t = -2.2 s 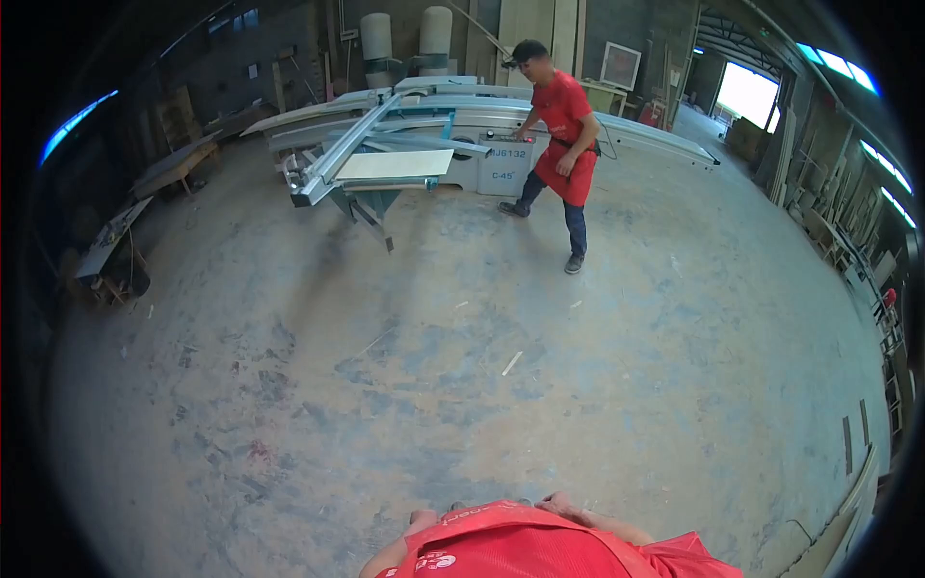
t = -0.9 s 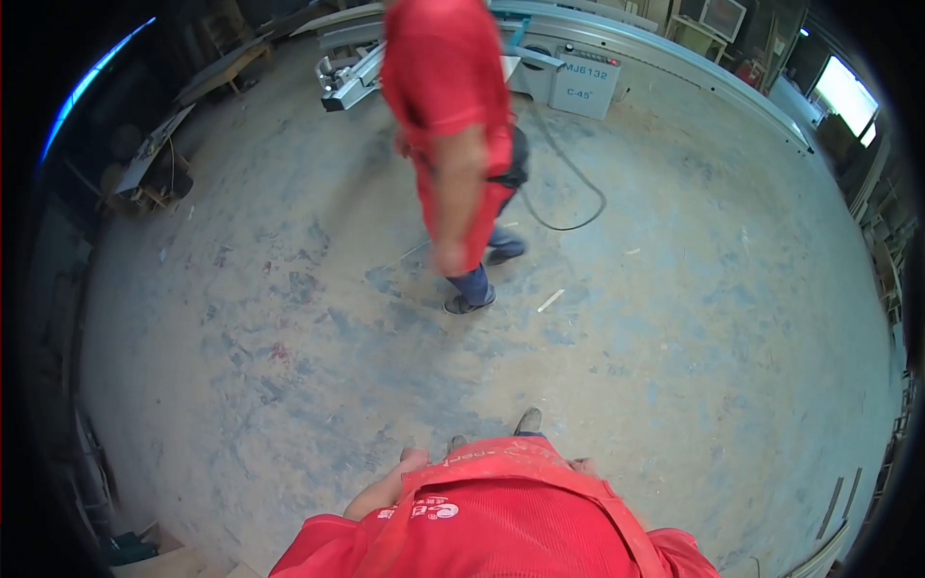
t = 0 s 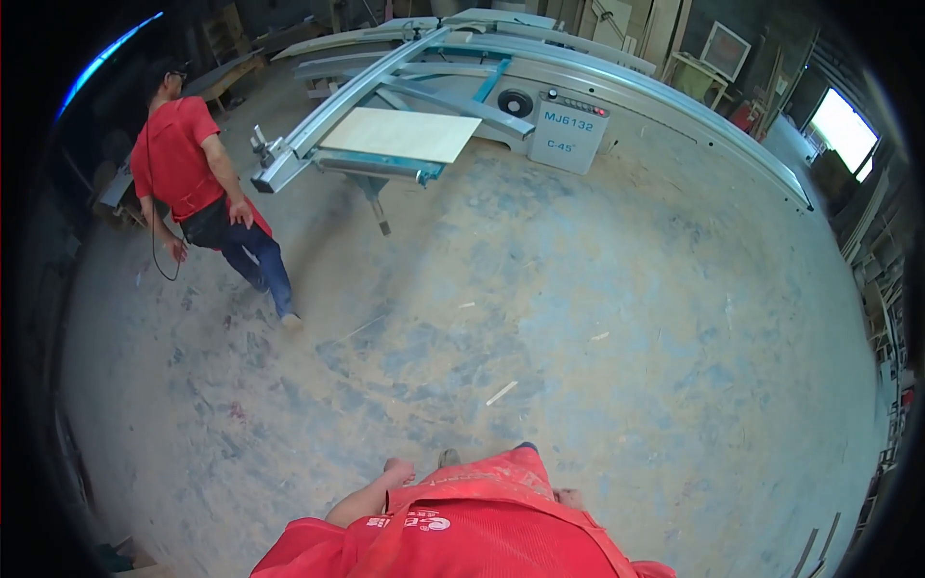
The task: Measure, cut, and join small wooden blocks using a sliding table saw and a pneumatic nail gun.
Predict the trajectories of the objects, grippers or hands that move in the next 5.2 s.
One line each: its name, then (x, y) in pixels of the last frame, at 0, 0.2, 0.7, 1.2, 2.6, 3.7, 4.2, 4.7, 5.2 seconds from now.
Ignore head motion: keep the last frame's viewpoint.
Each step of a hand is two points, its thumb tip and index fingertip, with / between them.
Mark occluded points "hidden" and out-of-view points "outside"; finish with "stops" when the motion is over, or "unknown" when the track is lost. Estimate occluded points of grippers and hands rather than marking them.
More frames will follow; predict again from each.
left hand: (416, 470)/(414, 475) (431, 424)/(437, 430) (498, 359)/(495, 360) (568, 204)/(571, 205) (435, 81)/(413, 83) (431, 82)/(412, 82) (429, 82)/(411, 82) (428, 86)/(410, 88) (427, 90)/(409, 91)
right hand: (552, 491)/(554, 500) (571, 475)/(571, 484) (622, 323)/(621, 329) (625, 287)/(626, 295) (533, 96)/(535, 102) (482, 60)/(480, 63) (481, 59)/(480, 63) (528, 34)/(530, 40) (492, 38)/(498, 43)

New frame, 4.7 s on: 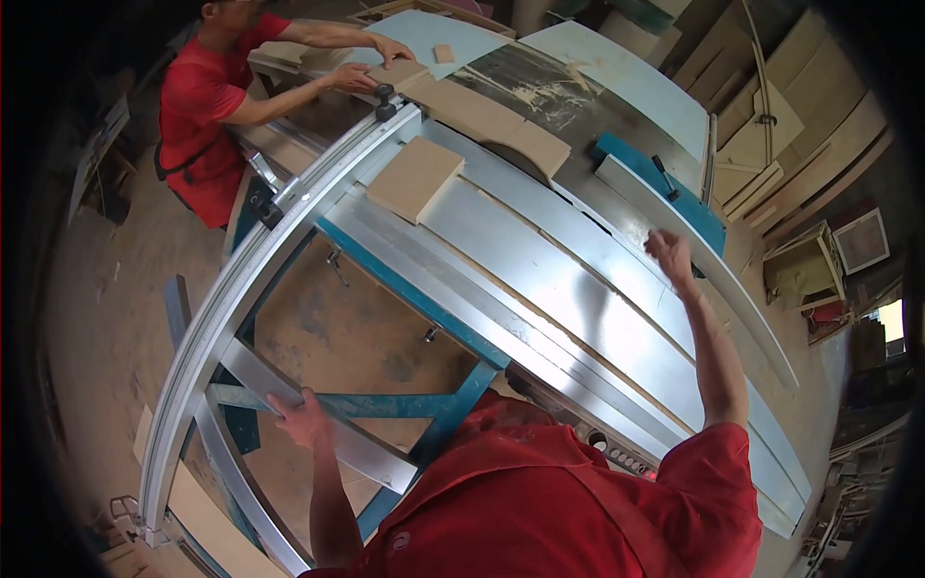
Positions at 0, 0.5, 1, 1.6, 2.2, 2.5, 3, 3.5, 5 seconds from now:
stack of square MDF boards: (415, 179) (415, 179) (415, 179) (415, 179) (434, 221) (414, 241) (393, 244) (386, 236) (474, 251)
stack of square MDF boards: (536, 149) (541, 150) (516, 134) (480, 103) (480, 103) (480, 103) (480, 103) (480, 103) hidden
left hand: (304, 390)/(267, 394) (302, 402)/(264, 407) (300, 412)/(262, 416) (302, 412)/(264, 416) (307, 399)/(268, 403) (307, 399)/(269, 404) (332, 373)/(300, 363) (376, 250)/(363, 248) (366, 234)/(359, 222)
right hand: (653, 229)/(648, 240) (570, 155)/(579, 173) (530, 127)/(540, 141) (410, 136)/(407, 126) (431, 215)/(443, 196) (419, 245)/(434, 210) (398, 251)/(421, 218) (405, 231)/(423, 232) (497, 278)/(508, 264)

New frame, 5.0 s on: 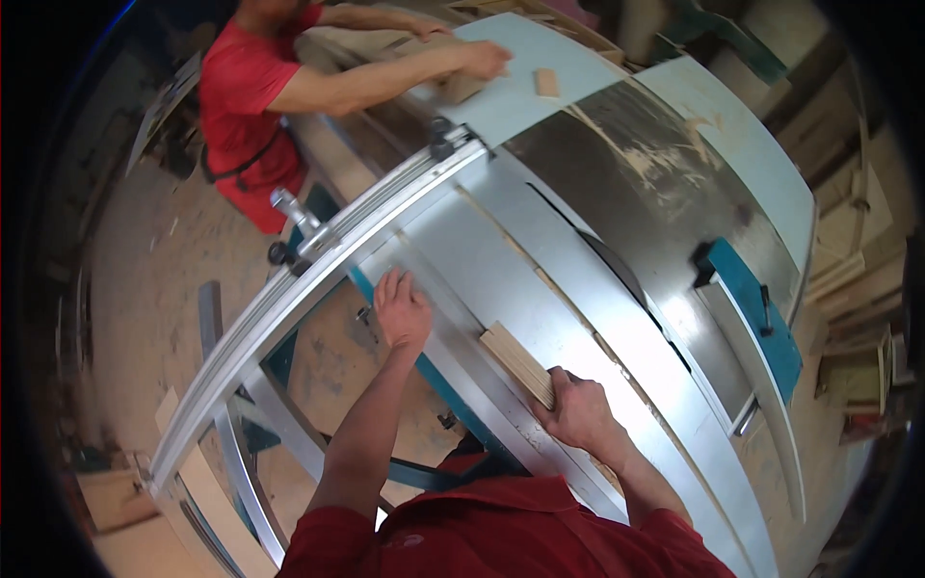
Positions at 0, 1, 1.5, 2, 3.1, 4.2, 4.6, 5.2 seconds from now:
stack of square MDF boards: (520, 367) (554, 350) (560, 341) (557, 352) (553, 355) (548, 314) (581, 324) (537, 334)
saw's sliding table with crosscut fence: (441, 354) (462, 338) (468, 324) (462, 339) (460, 332) (440, 338) (488, 302) (463, 341)
left hand: (415, 291)/(411, 274) (435, 278)/(425, 264) (441, 275)/(431, 262) (439, 279)/(429, 265) (404, 273)/(368, 254) (324, 406)/(305, 399) (336, 375)/(321, 367) (310, 418)/(301, 405)
right hand: (536, 402)/(556, 387) (559, 382)/(577, 368) (567, 369)/(597, 365) (561, 377)/(580, 364) (554, 383)/(573, 362) (552, 344)/(566, 327) (578, 347)/(581, 321) (547, 367)/(562, 343)

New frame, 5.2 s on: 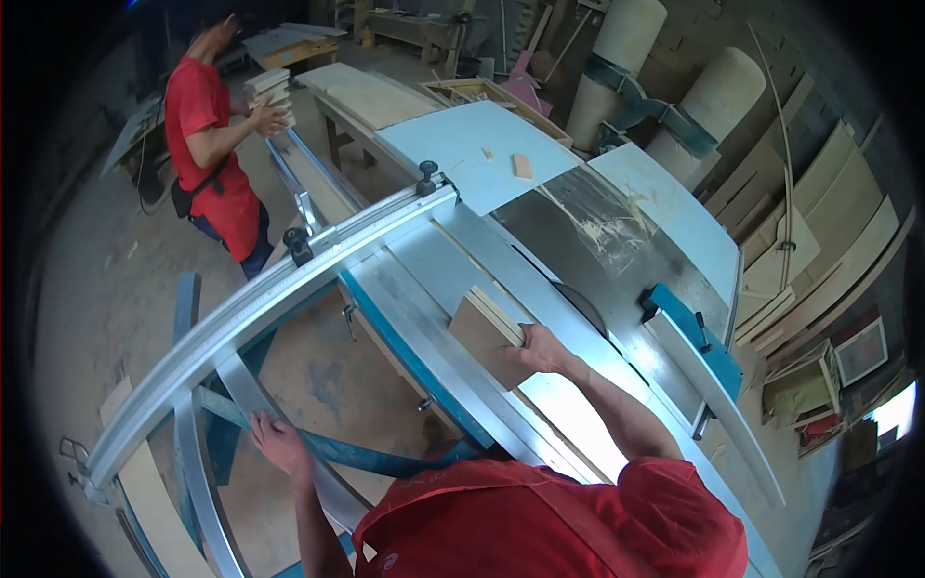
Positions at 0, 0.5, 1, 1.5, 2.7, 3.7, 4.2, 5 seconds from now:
small reddish wooden block: (522, 166) (522, 166) (522, 166) (522, 166) (548, 190) (455, 235) (490, 312) (511, 319)
stack of square MDF boards: (490, 337) (470, 343) (464, 308) (460, 310) hidden hidden hidden hidden
saw's sliding table with crosscut fence: (426, 347) (410, 337) (406, 342) (400, 332) (380, 304) (383, 306) (394, 319) (398, 329)
left hand: (273, 425)/(263, 413) (280, 310)/(266, 287) (266, 263)/(262, 263) (263, 257)/(260, 255) (258, 267)/(250, 255) (273, 248)/(273, 247) (270, 248)/(270, 248) (258, 240)/(252, 239)
right hand: (504, 354)/(512, 340) (488, 348)/(480, 357) (480, 317)/(471, 323) (475, 316)/(466, 323) (542, 201)/(555, 202) (461, 247)/(458, 235) (498, 336)/(501, 310) (472, 493)/(475, 488)

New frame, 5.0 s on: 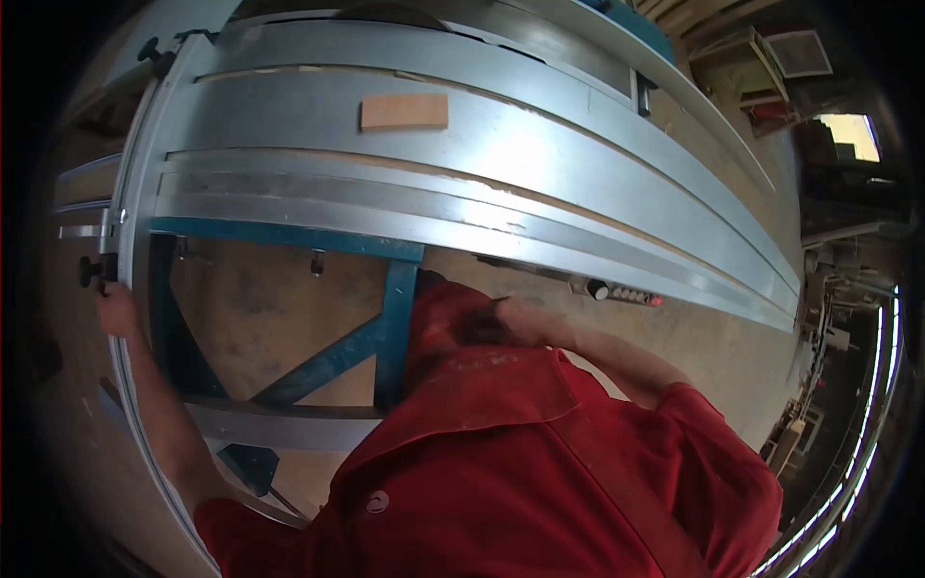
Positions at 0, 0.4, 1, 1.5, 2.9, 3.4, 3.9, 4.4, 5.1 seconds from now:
small reddish wooden block: (405, 111) (405, 111) (405, 111) (405, 111) (266, 27) (261, 13) (240, 31) stops
saw's sliding table with crosscut fence: (289, 205) (293, 200) (267, 249) (289, 241) (280, 242) (254, 190) stops
left hand: (107, 284)/(105, 286) (117, 267)/(113, 268) (113, 289)/(116, 301) (124, 283)/(115, 294) (140, 310)/(130, 310) (249, 43)/(244, 24) (239, 52)/(235, 51) (238, 53)/(222, 49) (235, 56)/(214, 47)
right hand: (486, 337)/(485, 326) (538, 323)/(532, 328) (544, 291)/(539, 291) (503, 298)/(496, 300) (267, 82)/(266, 50) (261, 52)/(267, 26) (257, 57)/(250, 39) stops

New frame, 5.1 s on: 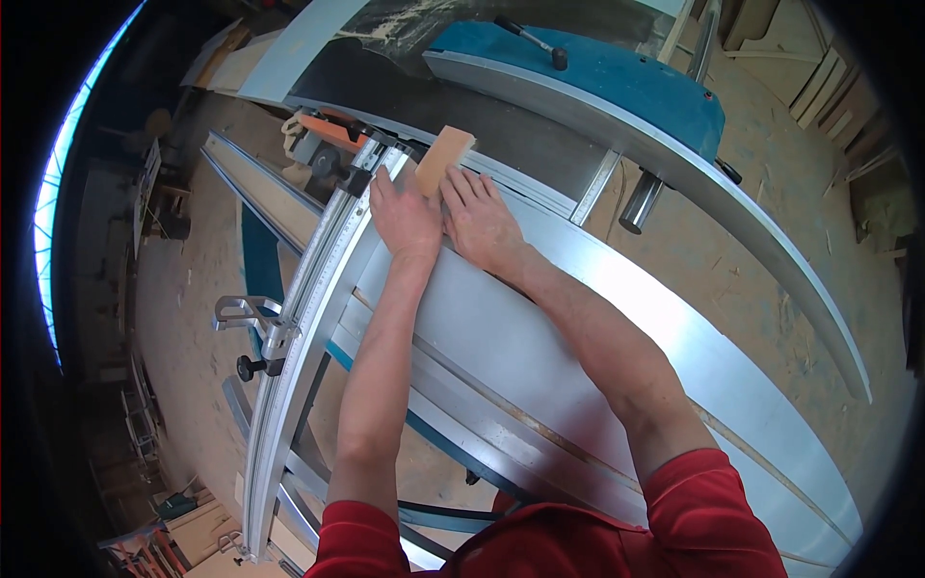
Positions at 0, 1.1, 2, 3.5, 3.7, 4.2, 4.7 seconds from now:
small reddish wooden block: (444, 159) (441, 155) (421, 159) (419, 150) stops
left hand: (433, 192)/(408, 170) (434, 194)/(430, 175) (418, 196)/(353, 177) (414, 194)/(376, 170) stops
right hand: (452, 214)/(449, 178) (451, 217)/(439, 181) (432, 223)/(431, 183) (433, 218)/(427, 180) stops

